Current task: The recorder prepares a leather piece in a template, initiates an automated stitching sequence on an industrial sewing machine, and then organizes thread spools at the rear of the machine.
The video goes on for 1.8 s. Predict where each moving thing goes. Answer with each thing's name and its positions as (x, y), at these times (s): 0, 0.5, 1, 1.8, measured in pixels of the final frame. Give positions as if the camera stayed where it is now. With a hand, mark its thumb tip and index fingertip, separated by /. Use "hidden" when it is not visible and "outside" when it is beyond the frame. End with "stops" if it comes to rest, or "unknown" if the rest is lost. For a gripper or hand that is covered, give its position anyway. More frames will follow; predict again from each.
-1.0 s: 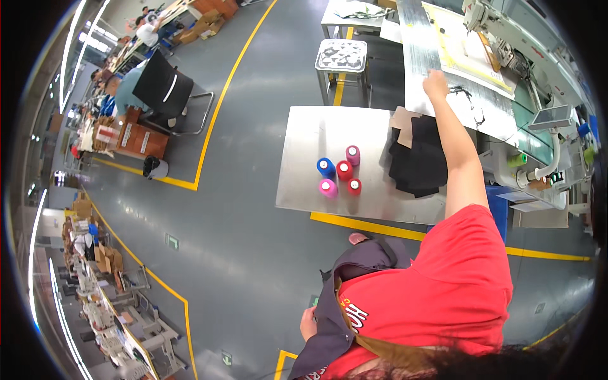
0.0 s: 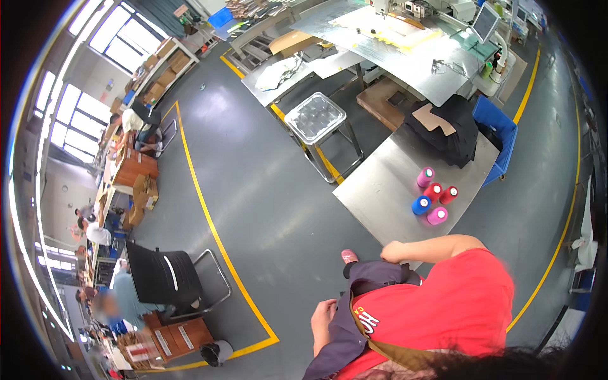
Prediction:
left hand: (334, 305)/(333, 302) (273, 237)/(276, 235) (264, 170)/(266, 169) (352, 63)/(356, 57)
right hand: (386, 261)/(386, 259) (346, 221)/(346, 219) (335, 205)/(335, 204) (388, 161)/(389, 166)

